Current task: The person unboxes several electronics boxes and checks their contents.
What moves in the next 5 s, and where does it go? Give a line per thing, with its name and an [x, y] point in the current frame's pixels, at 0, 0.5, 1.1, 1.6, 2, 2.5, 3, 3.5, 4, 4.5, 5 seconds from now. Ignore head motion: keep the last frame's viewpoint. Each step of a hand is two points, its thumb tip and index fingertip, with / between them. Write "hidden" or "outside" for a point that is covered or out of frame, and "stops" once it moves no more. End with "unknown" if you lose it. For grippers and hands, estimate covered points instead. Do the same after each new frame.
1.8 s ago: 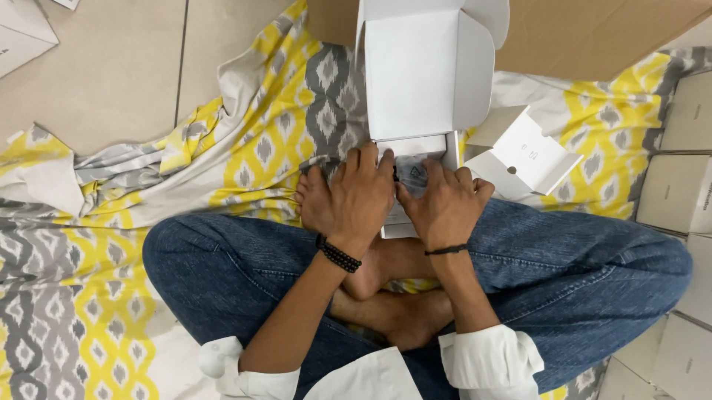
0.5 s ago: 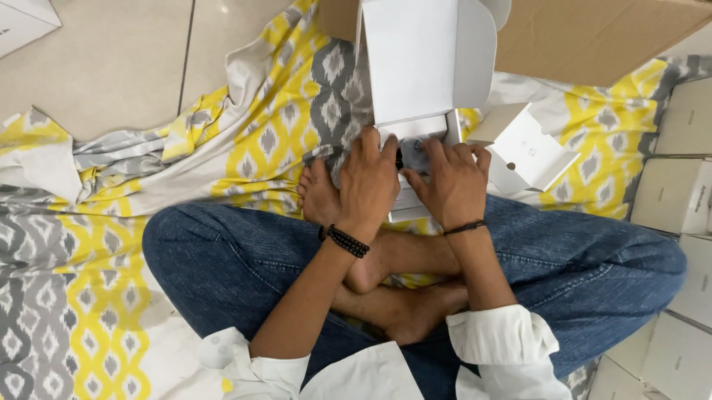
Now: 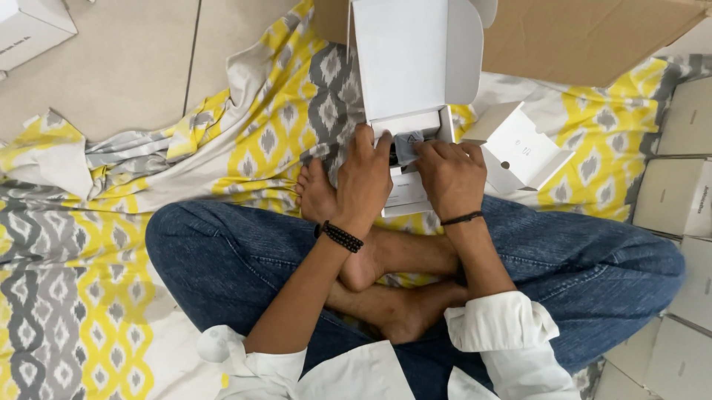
white JioVoiceBox box: [412, 156] [412, 156] [412, 156] [412, 156] [412, 156] [415, 150] [420, 149] [432, 153] [430, 163] [418, 176] [422, 147]
white cardboard insert: [521, 150] [521, 150] [529, 143] [468, 169] [421, 161] [417, 143] [418, 148] hidden hidden hidden hidden
left hand: [383, 159]/[384, 133] [388, 163]/[382, 130] [502, 156]/[499, 118] [428, 211]/[424, 174] [385, 197]/[382, 166] [394, 168]/[398, 153] [381, 94]/[363, 96] [385, 176]/[373, 174] [364, 174]/[367, 144] [398, 191]/[389, 162] [379, 176]/[369, 142]
right hand: [418, 161]/[418, 148] [430, 163]/[421, 153] [523, 177]/[555, 156] [497, 191]/[523, 157] [450, 182]/[466, 147] [448, 197]/[463, 148] [484, 92]/[500, 79] [464, 155]/[472, 156] [508, 163]/[500, 136] [461, 184]/[460, 168] [466, 167]/[472, 135]

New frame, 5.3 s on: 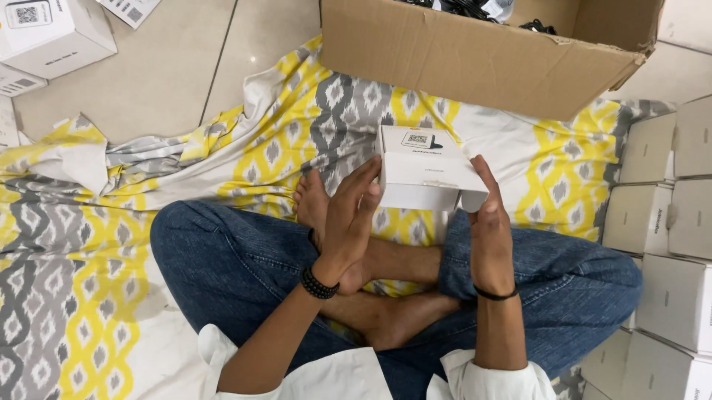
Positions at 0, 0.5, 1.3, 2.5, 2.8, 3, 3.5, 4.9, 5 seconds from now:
white JioVoiceBox box: [425, 169] [428, 164] [424, 161] outside outside outside hidden hidden hidden
left hand: [375, 186]/[380, 160] [377, 184]/[381, 158] [389, 173]/[375, 137] outside outside outside [405, 155]/[414, 123] outside outside
right hand: [492, 200]/[476, 162] [491, 190]/[482, 152] [457, 178]/[471, 145] outside outside outside [522, 193]/[557, 139] [103, 141]/[92, 102] [107, 110]/[117, 67]

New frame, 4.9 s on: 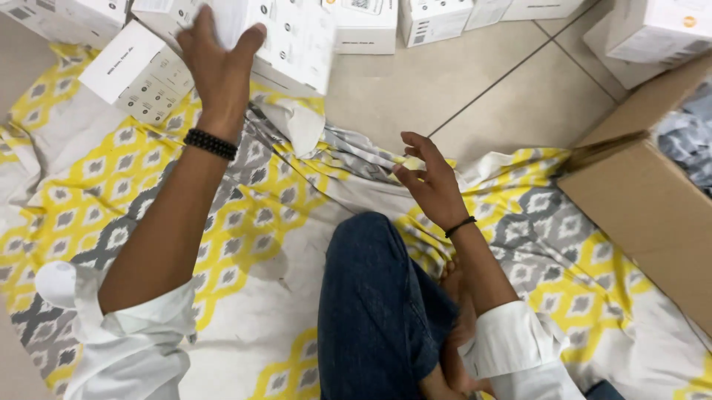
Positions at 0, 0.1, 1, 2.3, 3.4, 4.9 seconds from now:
white JioVoiceBox box: [278, 42] [349, 52] [647, 332] [659, 367] [597, 348] [643, 384]
white cardboard insert: hidden hidden hidden hidden [586, 339] [563, 254]
left hand: [261, 38]/[208, 10] [303, 53]/[286, 40] [587, 274]/[595, 278] [553, 378]/[601, 370] outside/[567, 373] [574, 291]/[567, 231]
right hand: [394, 168]/[404, 135] [432, 158]/[446, 127] outside outside/[669, 389] outside outside/[678, 382]

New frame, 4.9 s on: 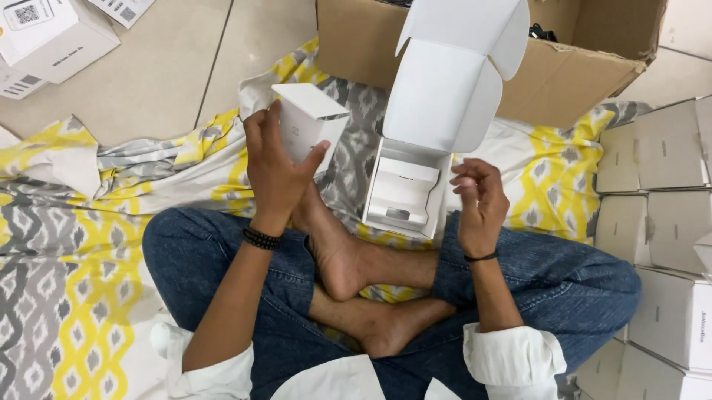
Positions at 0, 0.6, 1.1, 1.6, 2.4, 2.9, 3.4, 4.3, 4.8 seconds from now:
white cardboard insert: [308, 124] [292, 134] [297, 157] stops
coiled black cable: hidden hidden hidden hidden [606, 20] [638, 33] [638, 39] [410, 194] [410, 194]
small translucent plastic pouch: hidden hidden hidden hidden hidden [498, 21] [517, 16] [392, 210] [385, 233]
left hand: [331, 151]/[283, 103] [355, 175]/[347, 151] [480, 70]/[484, 52] [447, 45]/[441, 41] [564, 43]/[565, 41] [458, 49]/[468, 52] [490, 25]/[497, 2] [404, 238]/[397, 209] [374, 215]/[376, 211]
right hand: [463, 179]/[461, 165] [394, 197]/[399, 194] [519, 103]/[522, 101] [550, 86]/[550, 84] [571, 75]/[581, 56] [592, 64]/[582, 60] [590, 71]/[578, 65] [416, 211]/[420, 205] [392, 229]/[388, 223]

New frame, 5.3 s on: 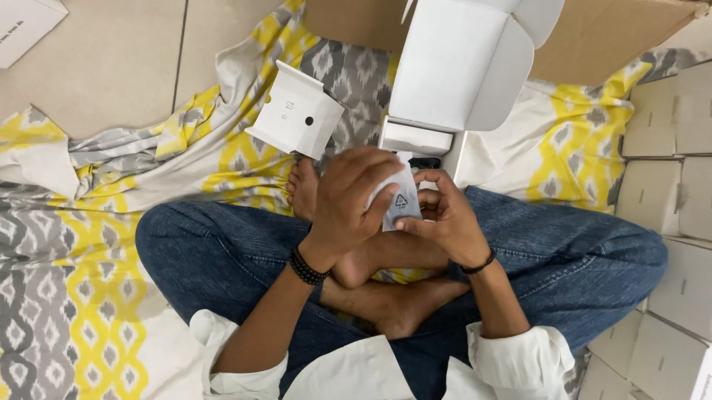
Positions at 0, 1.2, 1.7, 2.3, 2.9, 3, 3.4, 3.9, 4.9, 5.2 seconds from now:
white cardboard insert: [296, 111] [296, 111] [296, 111] [296, 111] [296, 111] [296, 111] [296, 111] [296, 111] [272, 101] [263, 106]
small translucent plastic pouch: [398, 198] [415, 181] [418, 157] [419, 152] [416, 148] [418, 146] [417, 145] [415, 139] [398, 141] [398, 141]
left hand: [391, 179]/[390, 158] [402, 171]/[400, 150] [388, 164]/[398, 141] [396, 165]/[399, 135] [403, 167]/[399, 141] [404, 168]/[399, 142] [405, 166]/[397, 142] [396, 164]/[394, 140] [308, 166]/[251, 144] [296, 168]/[246, 138]
right hand: [399, 225]/[410, 180] [428, 185]/[428, 181] [427, 163]/[427, 164] [423, 161]/[425, 161] [417, 172]/[419, 155] [418, 172]/[421, 156] [424, 169]/[420, 154] [424, 158]/[422, 154] [298, 92]/[289, 47] [298, 109]/[303, 67]

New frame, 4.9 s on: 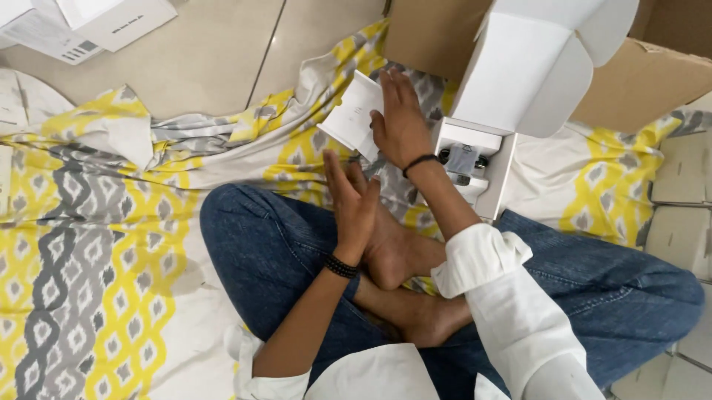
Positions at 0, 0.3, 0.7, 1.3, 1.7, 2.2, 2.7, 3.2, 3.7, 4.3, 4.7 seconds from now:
white JioVoiceBox box: [473, 164] [473, 164] [473, 164] [473, 164] [473, 164] [494, 167] [516, 166] [516, 172] [514, 184] [493, 188] [543, 159]
white cardboard insert: [356, 116] [354, 115] [485, 187] [498, 177] [480, 176] [483, 159] [500, 159] hidden hidden hidden hidden
left hand: [374, 176]/[329, 148] [369, 173]/[330, 140] [445, 222]/[444, 183] [463, 203]/[462, 163] [454, 194]/[451, 164] [455, 174]/[463, 172] [483, 102]/[472, 99] [455, 181]/[447, 168] [437, 171]/[445, 158] [460, 195]/[441, 159] [466, 175]/[464, 145]
right hand: [378, 112]/[382, 74] [381, 123]/[393, 90] [488, 224]/[530, 192] [508, 199]/[543, 169] [493, 207]/[526, 175] [497, 218]/[523, 173] [575, 128]/[583, 128] [517, 188]/[528, 188] [543, 198]/[545, 185] [489, 203]/[532, 166] [589, 190]/[563, 157]

